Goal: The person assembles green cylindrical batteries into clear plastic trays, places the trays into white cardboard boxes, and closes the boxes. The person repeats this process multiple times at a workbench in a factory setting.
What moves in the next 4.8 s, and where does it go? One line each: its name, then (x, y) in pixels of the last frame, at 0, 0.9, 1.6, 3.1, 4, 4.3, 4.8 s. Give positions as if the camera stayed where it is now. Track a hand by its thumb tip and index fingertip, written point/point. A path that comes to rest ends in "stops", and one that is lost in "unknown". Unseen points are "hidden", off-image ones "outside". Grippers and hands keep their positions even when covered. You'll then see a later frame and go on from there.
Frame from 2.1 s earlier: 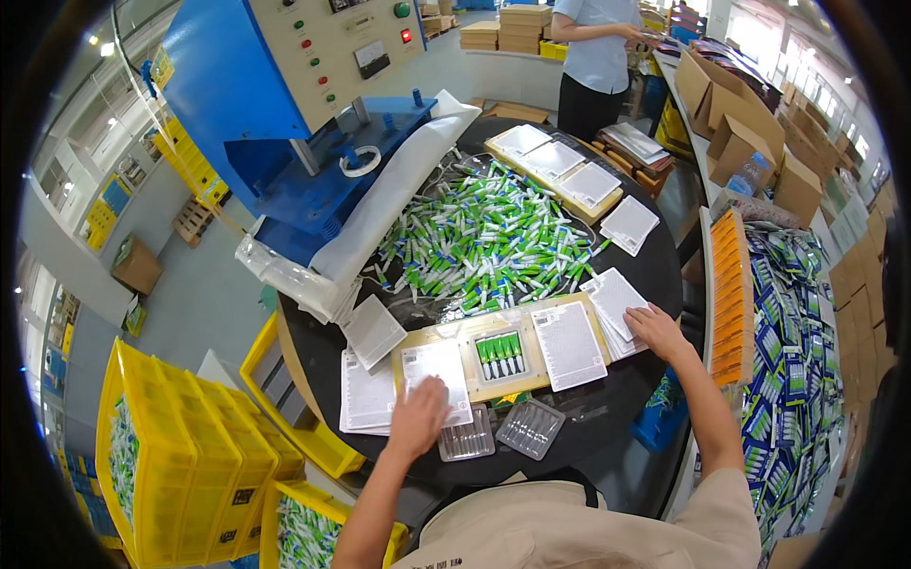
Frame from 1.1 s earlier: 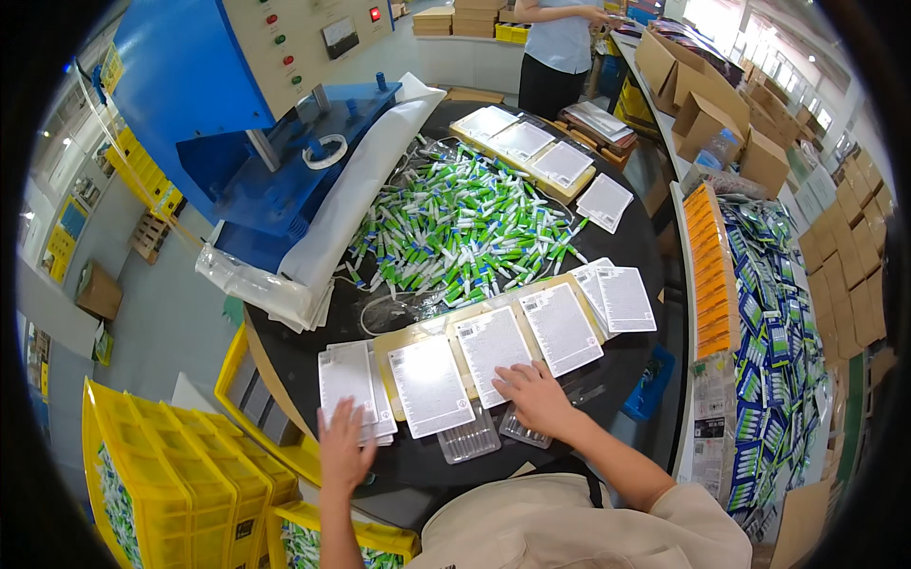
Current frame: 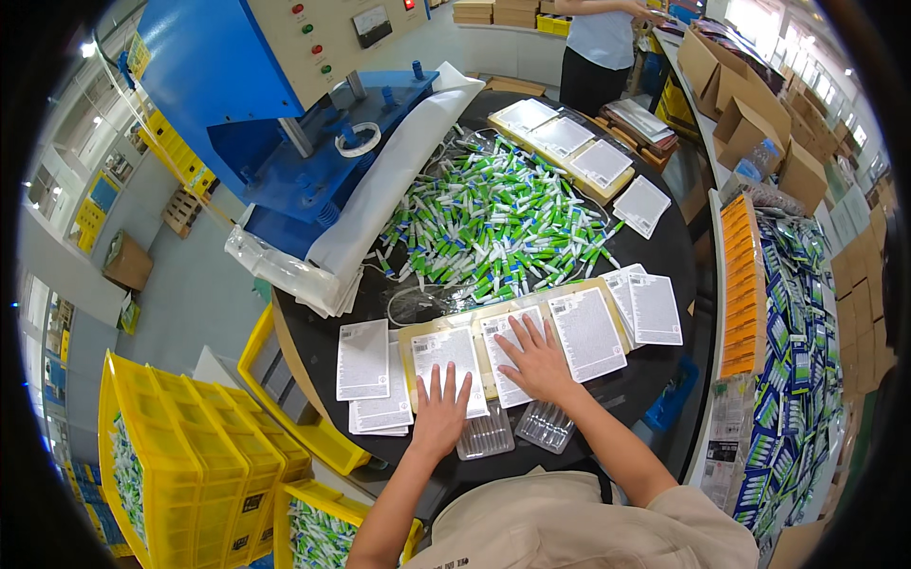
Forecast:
left hand: (466, 415)/(468, 375) (479, 410)/(457, 366) (528, 410)/(532, 371) (481, 427)/(463, 394) (345, 484)/(356, 476) (380, 482)/(397, 472) (333, 427)/(352, 413)
right hand: (500, 369)/(498, 336) (491, 378)/(496, 337) (556, 345)/(557, 312) (636, 325)/(633, 303) (626, 418)/(625, 420) (637, 397)/(632, 394) (565, 412)/(557, 378)

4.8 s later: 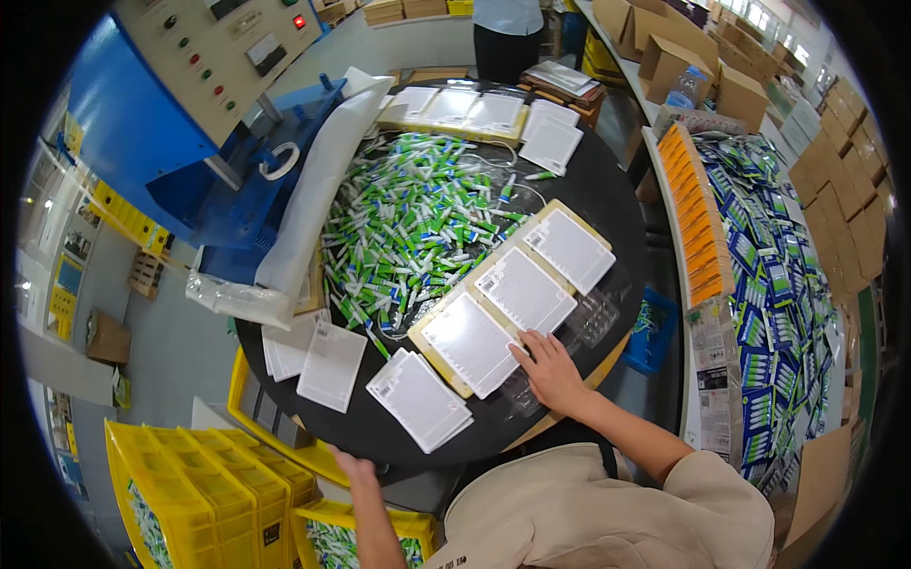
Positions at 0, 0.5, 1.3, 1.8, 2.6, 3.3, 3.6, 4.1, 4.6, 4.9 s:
sealed blister pack: (473, 343) (473, 343) (473, 343) (413, 362) (505, 281) (769, 349) hidden hidden hidden hidden
pair of sealed blister packs: (545, 273) (545, 273) (559, 286) (563, 324) (611, 285) (778, 344) hidden hidden hidden hidden
clear plastic tray: (466, 415) (466, 415) (466, 415) (466, 415) (459, 411) (456, 409) (448, 412) (448, 411) (394, 363) (403, 354)
clear plastic tray: (592, 317) (592, 317) (592, 317) (592, 317) (592, 317) (592, 317) (536, 372) (543, 367) (520, 374) (471, 324)
left hand: (324, 442)/(339, 424) (300, 422)/(315, 410) (378, 413)/(381, 416) (392, 402)/(400, 409) (537, 328)/(525, 343) (468, 441)/(452, 425) (454, 445)/(447, 432) (448, 438)/(447, 440) (400, 404)/(396, 398) (405, 381)/(406, 374)
right hand: (534, 375)/(515, 343) (501, 359)/(488, 335) (544, 339)/(546, 321) (574, 318)/(569, 308) (537, 380)/(524, 339) (754, 362)/(770, 359) (541, 409)/(538, 389) (547, 405)/(537, 398) (538, 390)/(531, 389) (473, 349)/(473, 348)

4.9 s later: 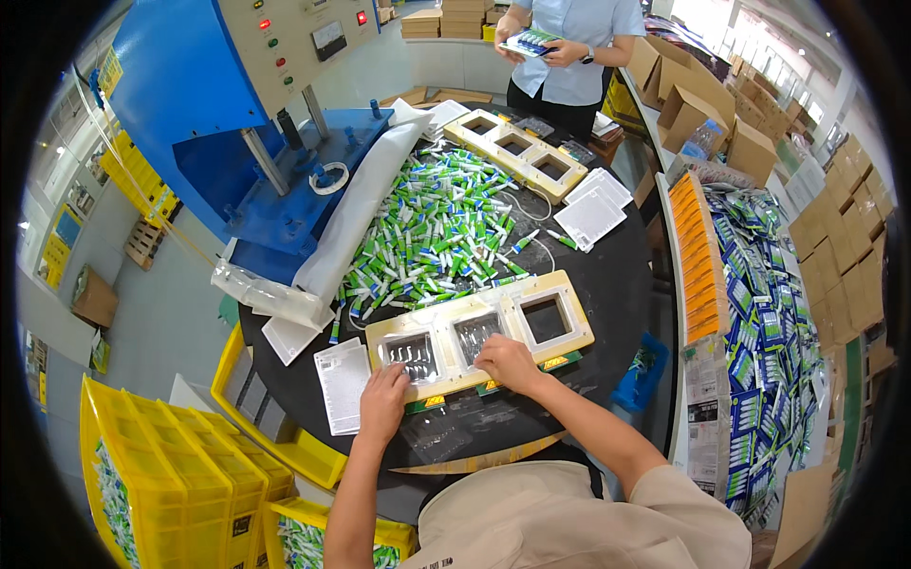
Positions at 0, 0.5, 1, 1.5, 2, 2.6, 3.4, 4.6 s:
clear plastic tray: hidden hidden hidden (489, 343) (543, 318) stops
left hand: (407, 386)/(408, 380) (425, 400)/(415, 378) (477, 387)/(467, 374) (497, 401)/(483, 374) (463, 419)/(445, 396) (480, 460)/(482, 432) (489, 431)/(489, 405) (407, 390)/(404, 368)
right hand: (478, 363)/(478, 362) (477, 369)/(473, 363) (480, 373)/(469, 367) (488, 348)/(484, 347) (552, 344)/(545, 340) (528, 333)/(531, 299) (466, 290)/(464, 277) (436, 369)/(421, 354)

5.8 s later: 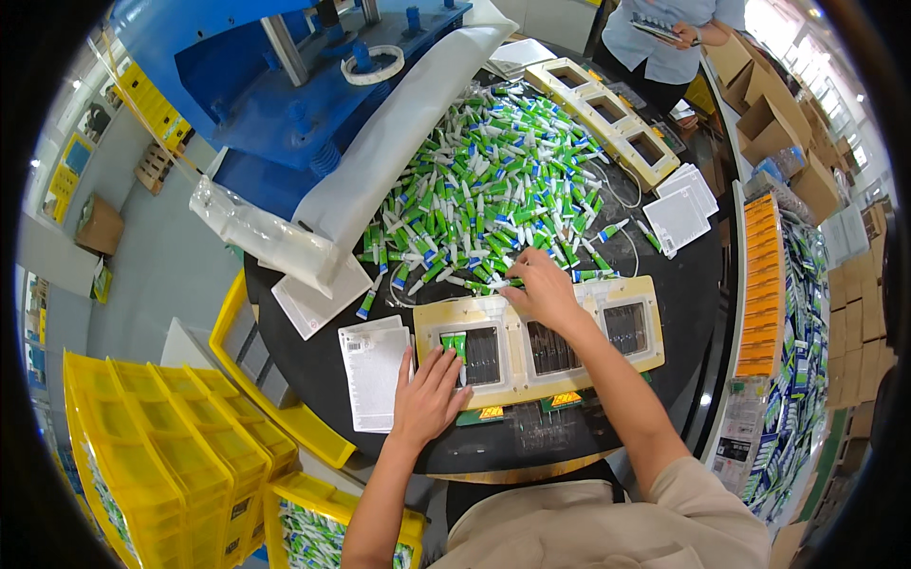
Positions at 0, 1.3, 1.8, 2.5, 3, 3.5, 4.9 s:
green and white tube: (512, 282) (470, 352) stops
green and white tube: hidden (443, 386) (488, 352) stops
green and white tube: hidden hidden (505, 282) (500, 346) (491, 346) stops
left hand: (464, 385)/(456, 358) (439, 397)/(430, 389) (492, 387)/(495, 367) (489, 391)/(493, 368) (483, 393)/(484, 370) (479, 385)/(474, 356) (482, 360)/(482, 351)
right hand: (509, 287)/(512, 269) (495, 337)/(487, 325) (518, 295)/(518, 286) (515, 381)/(507, 364) (498, 386)/(492, 362) (504, 314)/(508, 297) (514, 245)/(527, 250)

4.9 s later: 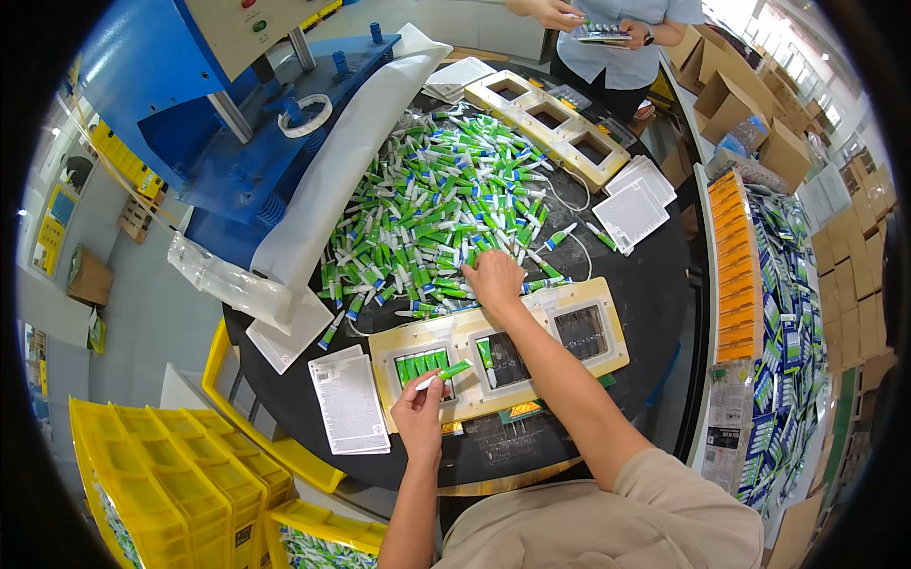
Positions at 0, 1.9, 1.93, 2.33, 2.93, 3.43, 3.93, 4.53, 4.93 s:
green and white tube: (443, 376) (498, 357) stops
green and white tube: (474, 262) (507, 354) stops
green and white tube: hidden (453, 281) (447, 277) (512, 363) (513, 343) (517, 353) stops
green and white tube: hidden (478, 276) (476, 276) (512, 287) (536, 350) (524, 342) (527, 350) stops
green and white tube: (561, 236) (561, 236) (561, 236) (561, 236) (561, 236) (561, 236) (579, 251) (570, 326) (577, 329)
green and white tube: hidden hidden hidden hidden hidden hidden (482, 287) (549, 364) (601, 359)
left hand: (438, 380)/(438, 371) (443, 294)/(443, 292) (435, 293)/(434, 289) (494, 386)/(499, 373) (524, 387)/(515, 361) (515, 389)/(514, 361) (471, 302)/(463, 294) (520, 374)/(515, 364) (568, 381)/(577, 361)
right hand: (465, 265)/(479, 267) (478, 286)/(478, 276) (475, 286)/(475, 275) (517, 299)/(518, 285) (535, 370)/(532, 348) (535, 358)/(531, 339) (587, 273)/(583, 258) (567, 348)/(558, 330) (540, 259)/(546, 254)

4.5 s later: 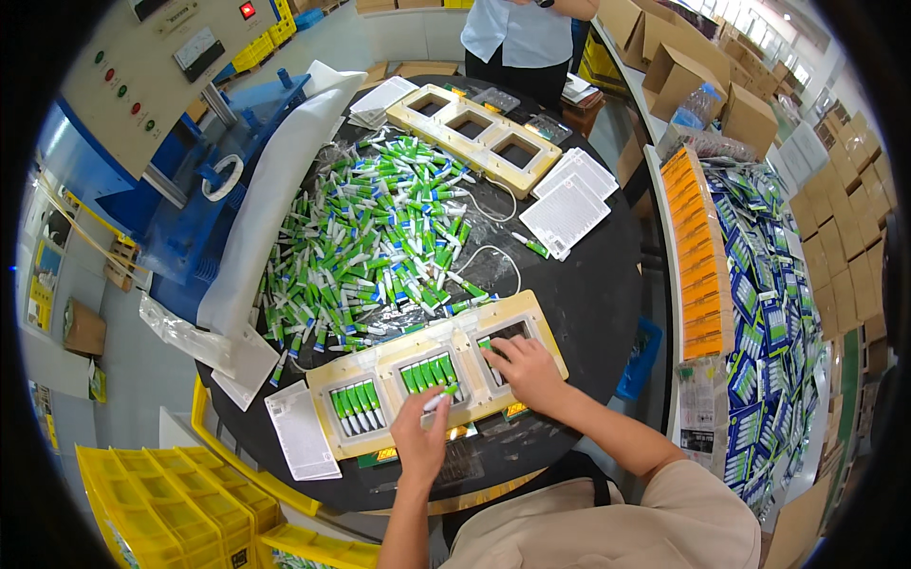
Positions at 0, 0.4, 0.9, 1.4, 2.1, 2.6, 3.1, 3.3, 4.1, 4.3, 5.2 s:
green and white tube: (440, 398) (501, 390) (499, 344) (507, 348) (507, 348) (507, 348) (507, 348) (507, 348) (507, 348) (507, 348) hidden
green and white tube: hidden (470, 277) (512, 343) (516, 345) (516, 345) (516, 345) (516, 345) (516, 345) (516, 345) (516, 345) hidden
green and white tube: hidden hidden hidden (458, 305) (522, 346) (514, 341) (514, 341) (514, 341) (514, 341) (514, 341) hidden
green and white tube: hidden hidden hidden (435, 297) (453, 328) (529, 346) (522, 342) (529, 341) (523, 337) (523, 337) hidden
left hand: (445, 400)/(439, 390) (499, 403)/(503, 383) (513, 386)/(502, 359) (425, 310)/(429, 290) (440, 346)/(438, 324) (533, 369)/(531, 359) (529, 363)/(529, 348) (536, 364)/(541, 350) (521, 390)/(505, 354) (520, 391)/(507, 353) (738, 565)/(753, 549)
right hand: (502, 367)/(488, 349) (468, 277)/(474, 271) (529, 381)/(517, 365) (474, 291)/(474, 291) (538, 377)/(530, 359) (544, 259)/(537, 255) (544, 336)/(544, 333) (545, 348)/(535, 348) (526, 368)/(526, 348) (528, 368)/(529, 345) unknown

